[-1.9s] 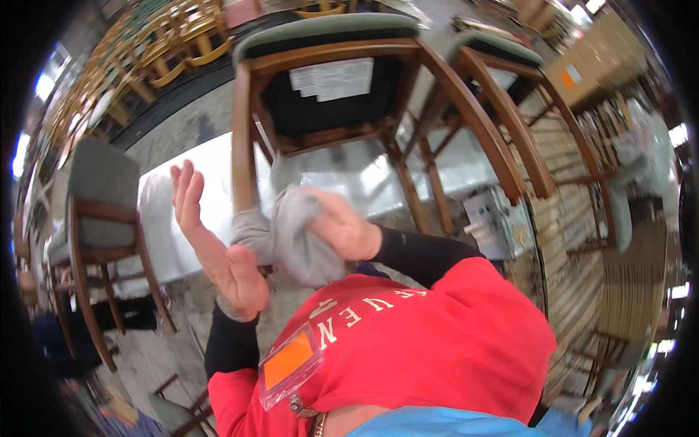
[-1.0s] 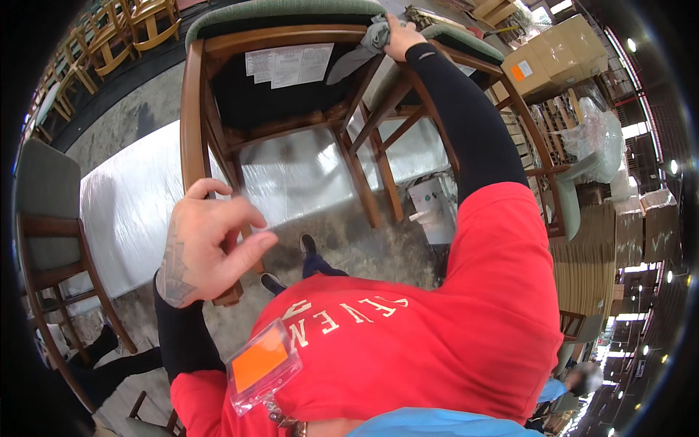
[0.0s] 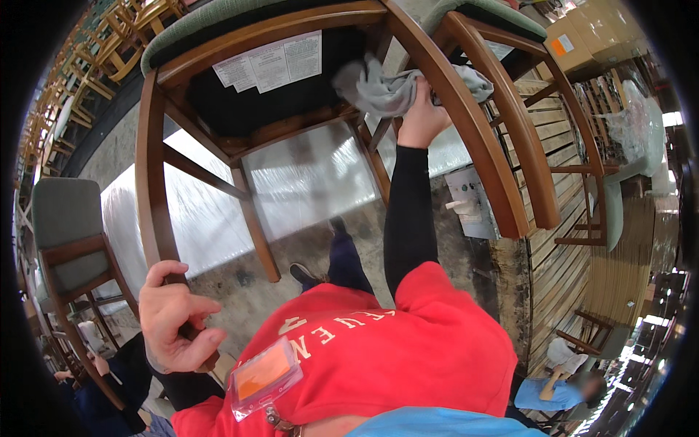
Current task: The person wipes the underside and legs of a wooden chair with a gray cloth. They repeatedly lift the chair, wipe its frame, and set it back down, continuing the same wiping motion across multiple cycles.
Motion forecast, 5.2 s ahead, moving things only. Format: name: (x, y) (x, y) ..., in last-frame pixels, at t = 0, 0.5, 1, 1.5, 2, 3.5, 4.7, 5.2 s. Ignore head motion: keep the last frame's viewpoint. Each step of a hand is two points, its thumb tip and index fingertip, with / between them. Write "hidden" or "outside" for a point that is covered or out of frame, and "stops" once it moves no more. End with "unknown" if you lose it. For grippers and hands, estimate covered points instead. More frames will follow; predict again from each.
gray cloth: (388, 90) (405, 104) (388, 82) (360, 132) (370, 114) (170, 134) (361, 118) (355, 85)
wooden chair with green cushion: (278, 104) (279, 93) (307, 101) (296, 93) (297, 102) (202, 146) (310, 89) (303, 85)
left hand: (226, 333)/(209, 312) (227, 334)/(207, 313) (217, 324)/(204, 310) (213, 330)/(200, 319) (211, 340)/(197, 326) (234, 332)/(217, 314) (205, 332)/(197, 322) (205, 347)/(195, 332)
right hand: (422, 76)/(438, 74) (421, 90)/(439, 71) (369, 82)/(391, 70) (369, 128)/(379, 122) (377, 116)/(397, 103) (167, 187)/(172, 134) (362, 92)/(359, 96) (345, 70)/(349, 69)

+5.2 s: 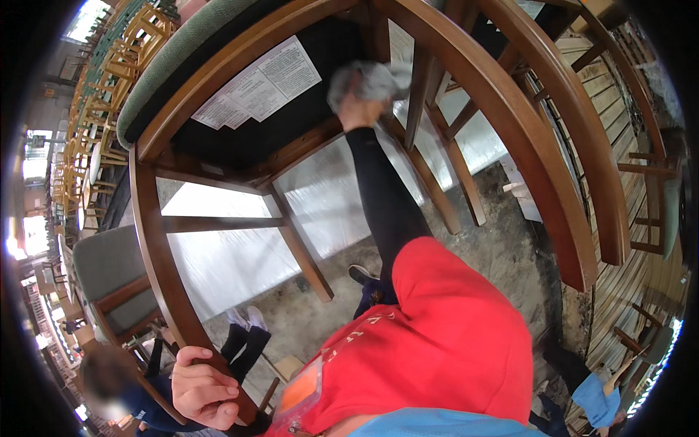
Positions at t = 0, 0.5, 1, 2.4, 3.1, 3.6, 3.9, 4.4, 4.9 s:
gray cloth: (371, 82) (383, 71) (344, 41) (346, 58) (200, 136) (215, 167) (222, 174) (260, 184) (367, 119)
wooden chair with green cushion: (278, 126) (286, 122) (273, 132) (273, 127) (235, 161) (242, 162) (227, 176) (261, 154) (226, 189)
left hand: (236, 407)/(227, 393) (221, 372)/(196, 322) (240, 391)/(238, 372) (236, 389)/(236, 377) (244, 390)/(244, 377) (244, 394)/(244, 385) (243, 392)/(245, 386) (232, 400)/(235, 398) (239, 406)/(243, 398)
right hand: (353, 68)/(361, 64) (370, 61)/(378, 59) (285, 26)/(289, 15) (312, 63)/(315, 49) (191, 181)/(173, 160) (235, 191)/(227, 188) (235, 191)/(235, 187) (278, 194)/(279, 192) (365, 136)/(368, 128)

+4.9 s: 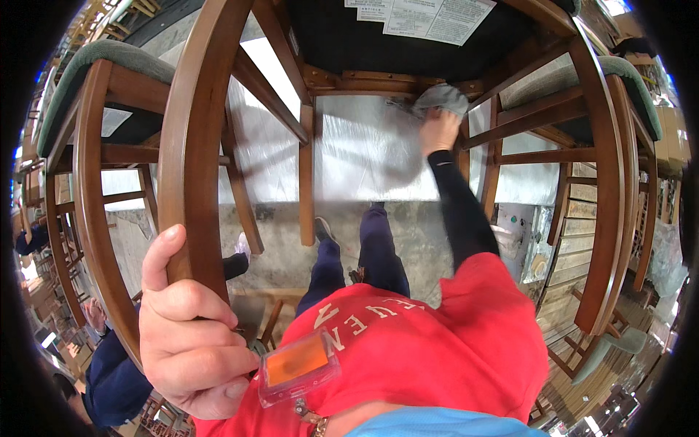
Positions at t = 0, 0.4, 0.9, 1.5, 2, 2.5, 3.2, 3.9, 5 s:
gray cloth: (439, 102) (326, 105) (433, 97) (448, 97) (380, 87) (362, 86) (355, 104) (366, 100) (326, 91)
wooden chair with green cushion: (399, 63) (417, 60) (435, 59) (437, 58) (428, 60) (428, 58) (427, 64) (420, 63) (426, 60)
left hand: (245, 375)/(240, 358) (240, 353)/(226, 350) (253, 356)/(242, 340) (250, 349)/(242, 342) (243, 348)/(238, 338) (255, 351)/(242, 340) (253, 356)/(241, 342) (254, 357)/(241, 342) (255, 364)/(246, 346)
right hand: (428, 113)/(434, 109) (337, 116)/(337, 98) (423, 118)/(433, 106) (442, 107)/(449, 102) (371, 103)/(378, 95) (352, 101)/(362, 87) (361, 115)/(364, 104) (354, 112)/(364, 100) (313, 95)/(324, 93)

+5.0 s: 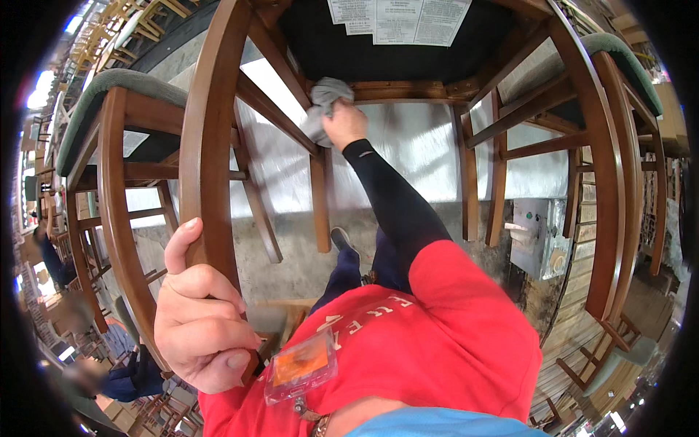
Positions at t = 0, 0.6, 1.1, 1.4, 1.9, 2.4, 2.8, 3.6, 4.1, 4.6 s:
gray cloth: (325, 104) (324, 111) (314, 110) (312, 114) (298, 87) (318, 83) (296, 59) (293, 57) (295, 29) (283, 27)
wooden chair with green cushion: (391, 68) (383, 74) (367, 73) (354, 69) (367, 72) (393, 56) (403, 58) (359, 65) (366, 65) (357, 68)
left hand: (254, 352)/(250, 339) (247, 352)/(249, 341) (252, 352)/(248, 336) (250, 346)/(249, 335) (251, 353)/(252, 342) (246, 341)/(246, 329) (254, 340)/(246, 327) (255, 322)/(250, 321) (259, 330)/(251, 328) (258, 331)/(249, 330)
right hand: (313, 109)/(325, 106) (331, 128)/(334, 123) (318, 127)/(322, 118) (312, 119)/(321, 115) (293, 81)/(305, 84) (294, 94)/(308, 95) (286, 85)/(300, 88) (276, 63)/(285, 51) (266, 52)/(277, 39) (263, 45)/(270, 32)

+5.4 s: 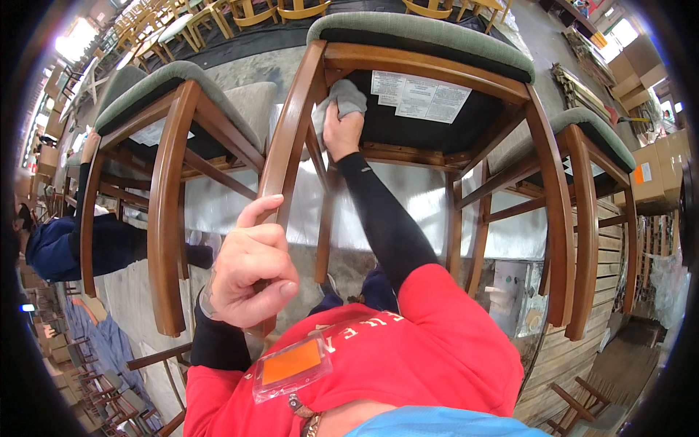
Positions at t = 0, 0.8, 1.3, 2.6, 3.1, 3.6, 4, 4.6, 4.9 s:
gray cloth: (343, 101) (446, 101) (491, 122) (515, 159) (528, 133) (512, 133) (484, 113) (484, 118) (472, 127)
wooden chair with green cushion: (406, 131) (416, 130) (437, 133) stops
left hand: (295, 292)/(285, 292) (285, 284)/(283, 287) (282, 284)/(282, 286) (286, 275)/(278, 280) (279, 277)/(276, 282) (288, 272)/(280, 277) (287, 274)/(280, 279) stops
right hand: (334, 96)/(333, 102) (454, 89)/(445, 79) (490, 106)/(482, 100) (477, 133)/(486, 134) (497, 107)/(502, 104) (492, 109)/(498, 108) (480, 95)/(474, 89) (497, 109)/(492, 91) (483, 112)/(478, 99)

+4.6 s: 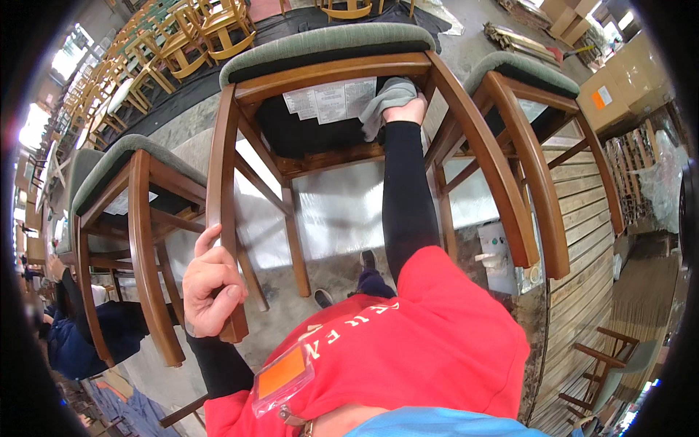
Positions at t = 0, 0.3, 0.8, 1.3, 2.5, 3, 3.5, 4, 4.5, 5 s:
gray cloth: (388, 101) (374, 114) (379, 102) (393, 106) (350, 165) (313, 52) (332, 165) (341, 203) stops
wooden chair with green cushion: (333, 133) (331, 134) (323, 138) (323, 140) (336, 138) (321, 132) (356, 139) (344, 152) (359, 146) (359, 146)
left hand: (237, 292)/(237, 297) (235, 295)/(238, 299) (239, 301)/(237, 306) (242, 304)/(239, 304) (243, 308)/(240, 306) (252, 292)/(248, 295) (237, 285)/(236, 293) (221, 281)/(231, 282) (509, 262)/(523, 260) (568, 242)/(570, 250)
right hand: (415, 85)/(405, 70) (404, 93)/(395, 83) (407, 100)/(396, 86) (419, 99)/(404, 87) (341, 177)/(346, 176) (269, 62)/(270, 55) (324, 164)/(326, 150) (405, 290)/(404, 284) (528, 268)/(523, 262) (589, 232)/(581, 224)

